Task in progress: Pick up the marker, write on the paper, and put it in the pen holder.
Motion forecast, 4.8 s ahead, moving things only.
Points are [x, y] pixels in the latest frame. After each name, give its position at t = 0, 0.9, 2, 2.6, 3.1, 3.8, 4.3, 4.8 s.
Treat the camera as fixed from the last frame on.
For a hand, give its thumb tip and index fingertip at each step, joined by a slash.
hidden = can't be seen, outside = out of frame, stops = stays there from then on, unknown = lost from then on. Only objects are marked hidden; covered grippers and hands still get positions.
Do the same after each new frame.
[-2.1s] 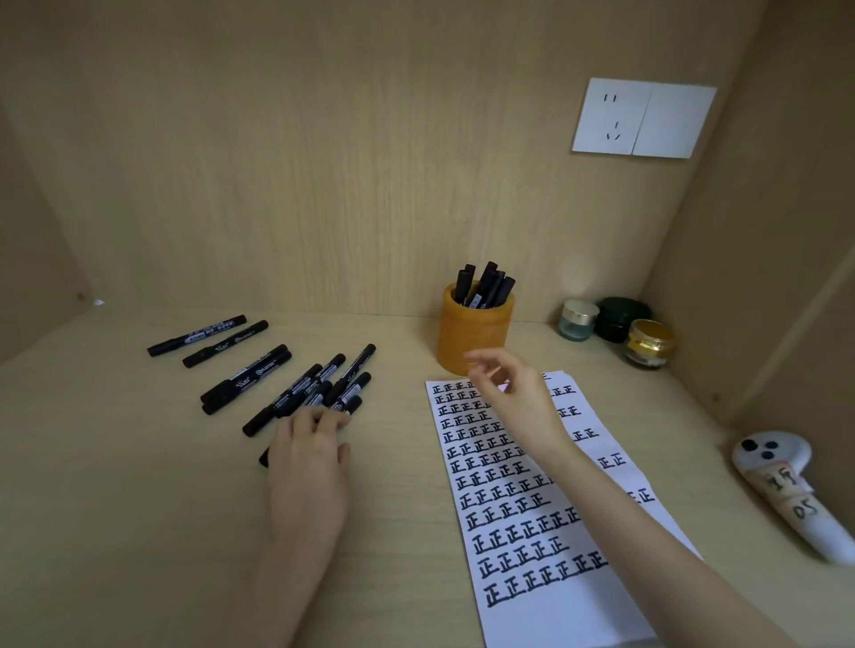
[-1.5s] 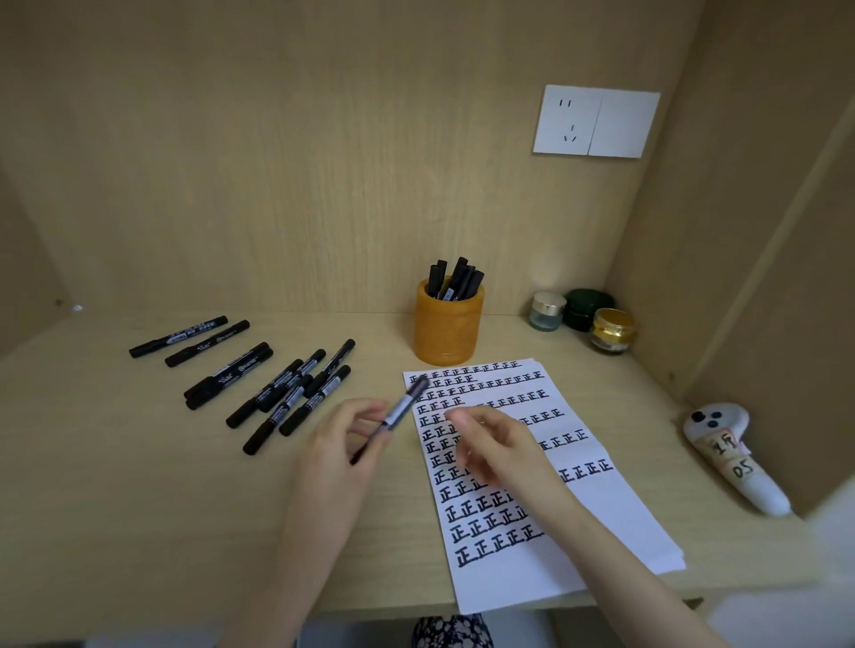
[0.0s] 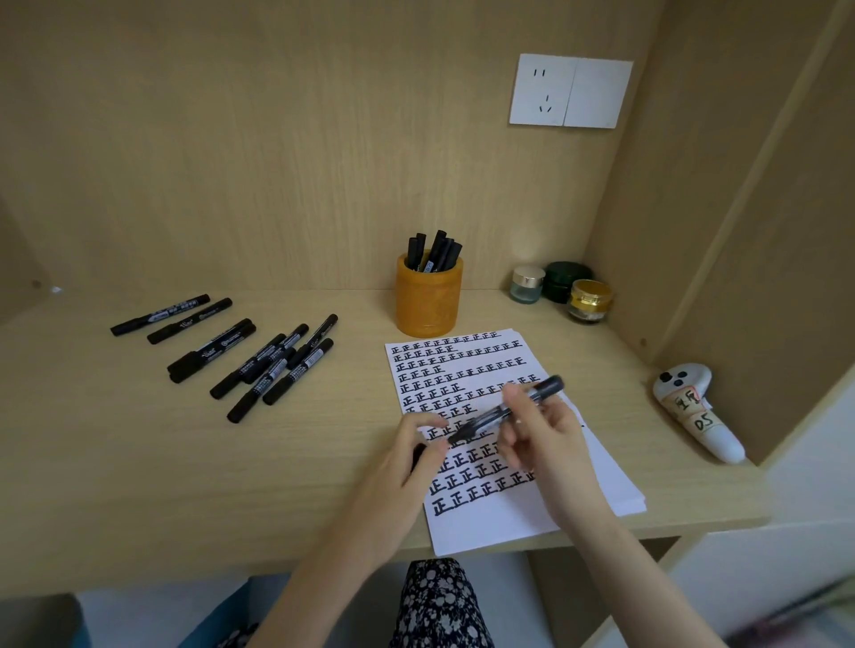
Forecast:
black marker: [505, 410] [604, 431] [601, 434] [604, 434] [600, 436] [602, 435] [612, 432] [537, 413]
left hand: [450, 437]/[461, 429] [434, 481]/[440, 456] [435, 479]/[440, 458] [434, 480]/[439, 458] [435, 480]/[440, 459] [436, 482]/[441, 458] [436, 482]/[440, 458] [438, 475]/[421, 441]
right hand: [504, 388]/[514, 415] [565, 423]/[574, 451] [564, 428]/[576, 452] [567, 429]/[579, 449] [562, 434]/[577, 456] [566, 435]/[582, 456] [573, 428]/[587, 451] [504, 389]/[527, 419]

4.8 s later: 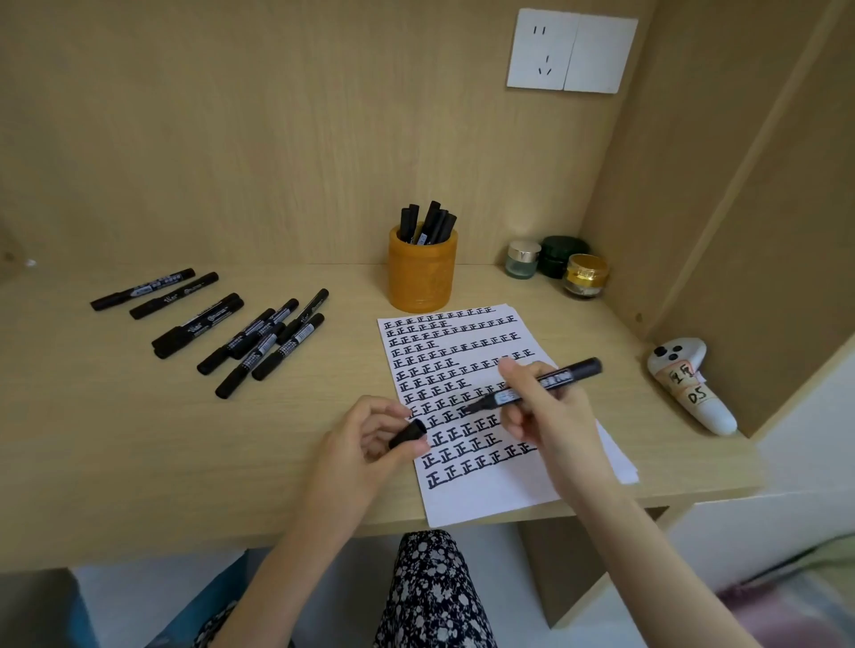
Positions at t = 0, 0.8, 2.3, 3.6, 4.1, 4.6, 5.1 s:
black marker: [533, 386] [453, 394] [435, 189] hidden hidden hidden hidden
black marker: [289, 347] [289, 347] [289, 347] [309, 356] [407, 358] [445, 380] [561, 379]
left hand: [432, 449]/[414, 415] [431, 439]/[422, 432] [359, 330]/[366, 331] [300, 367]/[297, 342] [400, 376]/[400, 360] [437, 396]/[445, 419] [422, 412]/[440, 402]
right hand: [499, 362]/[523, 392] [431, 379]/[450, 400] [436, 182]/[452, 143] [419, 290]/[408, 285] [406, 337]/[412, 351] [423, 368]/[442, 416] [541, 363]/[547, 380]

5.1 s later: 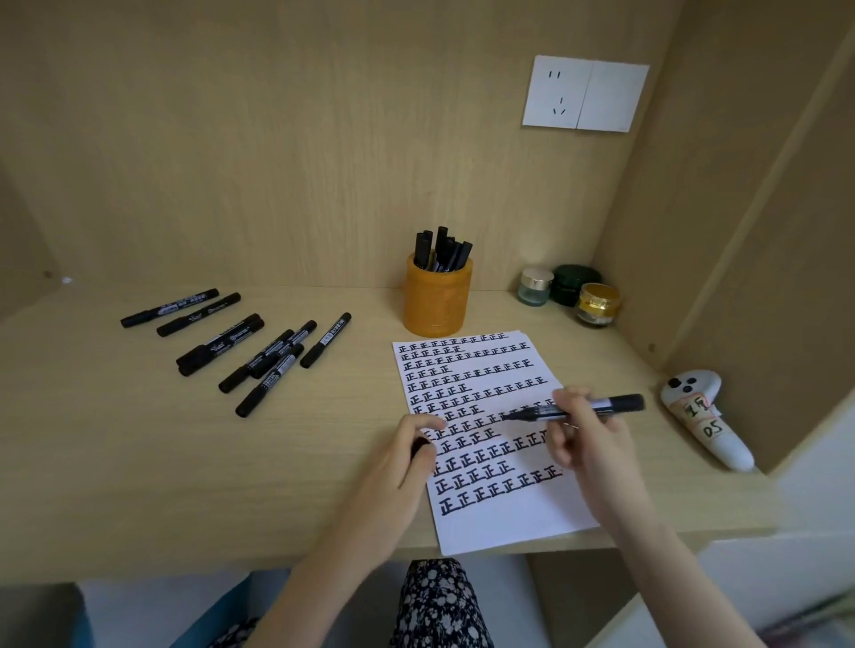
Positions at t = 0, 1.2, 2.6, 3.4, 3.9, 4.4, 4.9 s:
black marker: [574, 409] [618, 434] [623, 435] [620, 435] [629, 435] [605, 419] [492, 422]
left hand: [437, 437]/[455, 428] [447, 476]/[449, 457] [446, 475]/[448, 456] [448, 477]/[449, 457] [447, 477]/[449, 460] [448, 474]/[453, 445] [444, 469]/[426, 450]
right hand: [554, 392]/[560, 409] [571, 423]/[579, 453] [580, 426]/[585, 453] [577, 432]/[584, 459] [587, 435]/[604, 459] [564, 394]/[568, 415] [455, 403]/[484, 433]

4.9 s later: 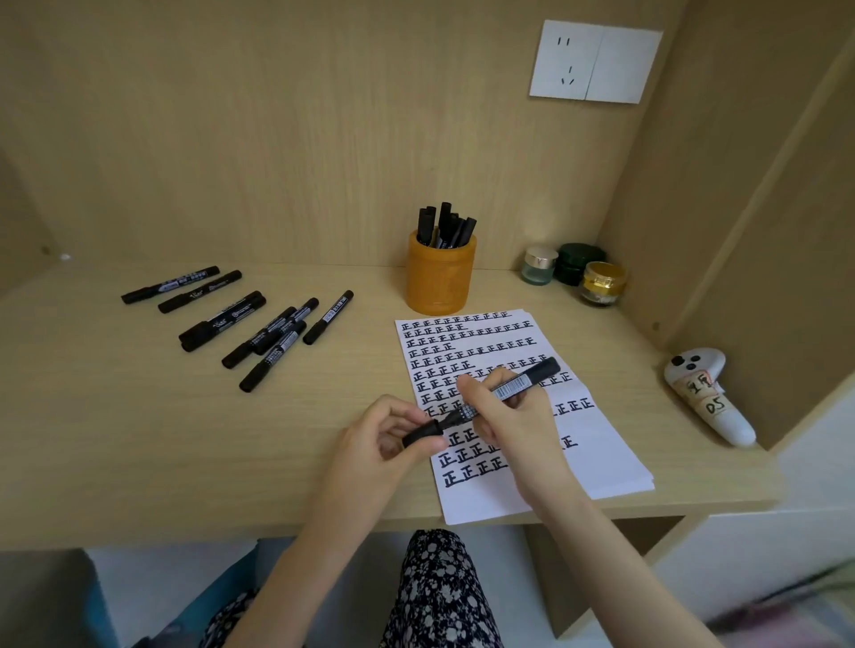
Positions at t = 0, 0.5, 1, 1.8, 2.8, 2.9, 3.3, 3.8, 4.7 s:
black marker: [497, 394] [469, 402] [432, 378] [461, 201] [457, 223] [460, 226] [460, 226] hidden hidden
black marker: [329, 317] [329, 317] [329, 317] [329, 317] [330, 311] [329, 313] [363, 299] [439, 361] [473, 391]
left hand: [448, 441]/[431, 423] [451, 441]/[436, 433] [417, 394]/[412, 386] [394, 342]/[400, 336] [331, 329]/[331, 308] [329, 332]/[329, 313] [343, 328]/[348, 307] [426, 381]/[433, 395] [458, 412]/[465, 433]
right hand: [460, 377]/[488, 406] [439, 390]/[463, 413] [477, 340]/[490, 331] [459, 196]/[469, 184] [447, 233]/[456, 195] [452, 235]/[460, 203] [427, 290]/[422, 292] [421, 358]/[423, 373] [454, 382]/[455, 415]

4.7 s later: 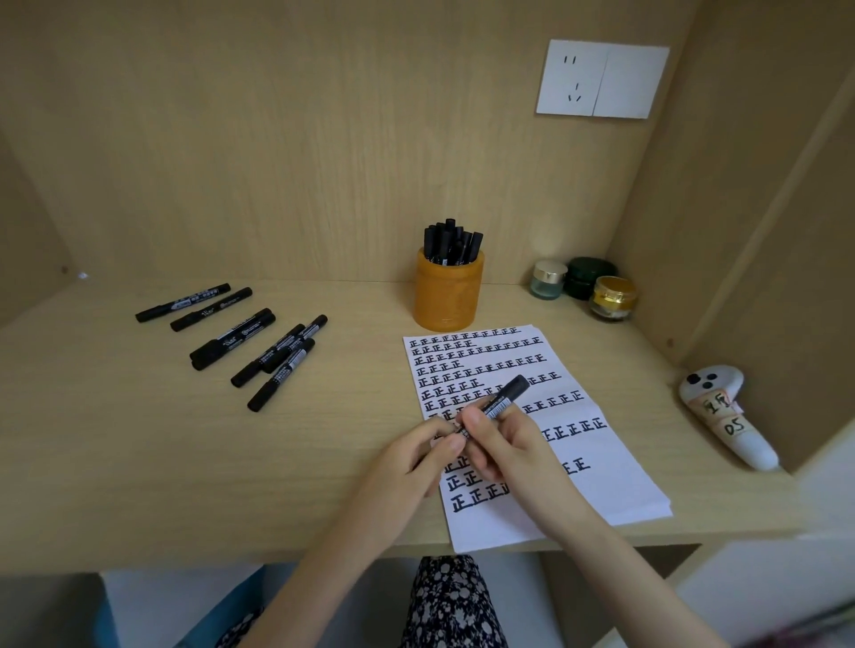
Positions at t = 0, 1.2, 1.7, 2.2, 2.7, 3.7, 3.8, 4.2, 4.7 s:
black marker: [481, 414] [661, 426] [655, 429] [661, 429] [660, 430] [657, 431] [657, 432] [663, 430] [681, 432]
left hand: [466, 436]/[473, 457] [461, 472]/[465, 453] stops
right hand: [462, 405]/[463, 438] [608, 413]/[625, 440] [608, 418]/[625, 442] [616, 416]/[630, 442] [616, 428]/[632, 444] [615, 428]/[631, 445] [616, 428]/[630, 444] [620, 428]/[638, 446] [633, 415]/[646, 438]

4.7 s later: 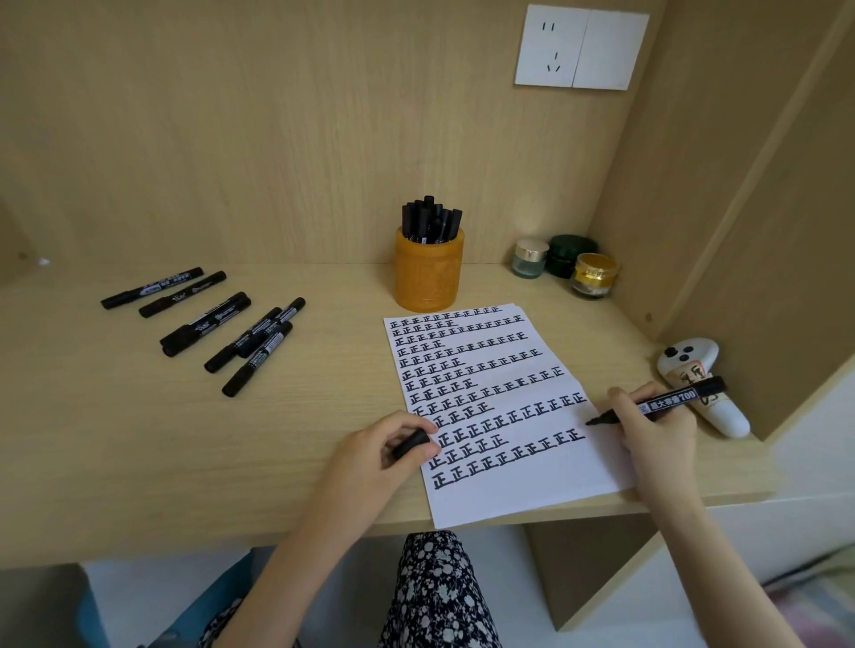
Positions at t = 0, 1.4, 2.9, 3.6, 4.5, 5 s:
black marker: [657, 402] [472, 404] [451, 231] [441, 215] hidden hidden
black marker: [258, 359] [258, 359] [258, 359] [258, 359] [255, 358] [327, 334]
left hand: [442, 450]/[446, 433] [454, 444]/[434, 433] [396, 334]/[401, 329] [378, 341]/[388, 340] [271, 370]/[243, 340] [307, 363]/[320, 354]
right hand: [612, 389]/[624, 410] [447, 383]/[470, 406] [450, 219]/[478, 165] [444, 201]/[438, 184] [419, 297]/[406, 294] [396, 346]/[392, 342]

